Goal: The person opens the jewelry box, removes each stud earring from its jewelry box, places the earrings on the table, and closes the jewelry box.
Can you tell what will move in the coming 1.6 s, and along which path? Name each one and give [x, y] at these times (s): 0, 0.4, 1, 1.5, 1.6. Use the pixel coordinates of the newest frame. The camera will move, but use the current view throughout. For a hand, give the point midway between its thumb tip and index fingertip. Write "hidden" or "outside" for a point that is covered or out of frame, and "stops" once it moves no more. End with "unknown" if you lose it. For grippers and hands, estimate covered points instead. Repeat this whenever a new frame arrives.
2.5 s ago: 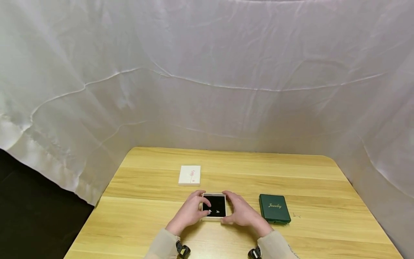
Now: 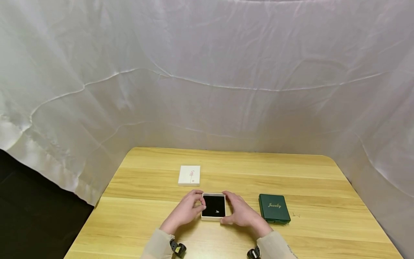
small silver stud earring: [205, 206] [190, 203] [175, 202] stops
left hand: [206, 207] [191, 203] [176, 202] stops

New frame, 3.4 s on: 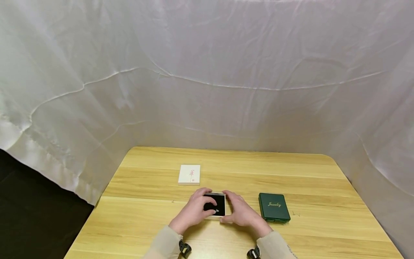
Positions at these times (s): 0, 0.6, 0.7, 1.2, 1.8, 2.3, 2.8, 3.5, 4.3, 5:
small silver stud earring: [217, 210] [217, 211] [217, 211] [218, 211] [217, 210] [218, 210] [217, 211] [216, 209] [190, 198] [169, 198]
left hand: [217, 208] [220, 211] [220, 211] [218, 211] [218, 208] [218, 210] [216, 212] [217, 209] [190, 200] [171, 199]

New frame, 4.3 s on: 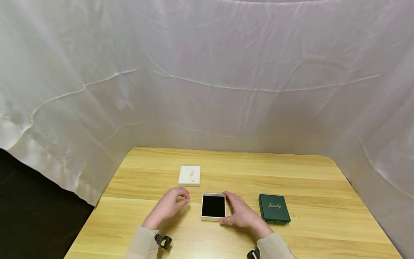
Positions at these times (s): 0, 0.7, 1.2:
small silver stud earring: [190, 199] [169, 199] [170, 201]
left hand: [190, 201] [171, 200] [171, 202]

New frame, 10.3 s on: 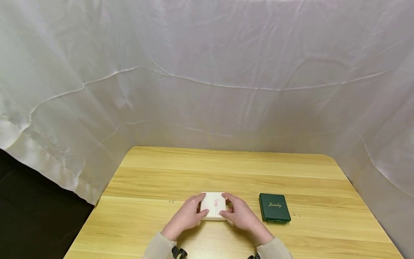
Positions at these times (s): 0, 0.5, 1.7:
white box lid with pink print: [213, 205] [203, 204] [194, 202]
white box base with black insert: [213, 219] [203, 218] [194, 217]
left hand: [208, 201] [198, 201] [188, 199]
right hand: [221, 203] [211, 202] [202, 201]

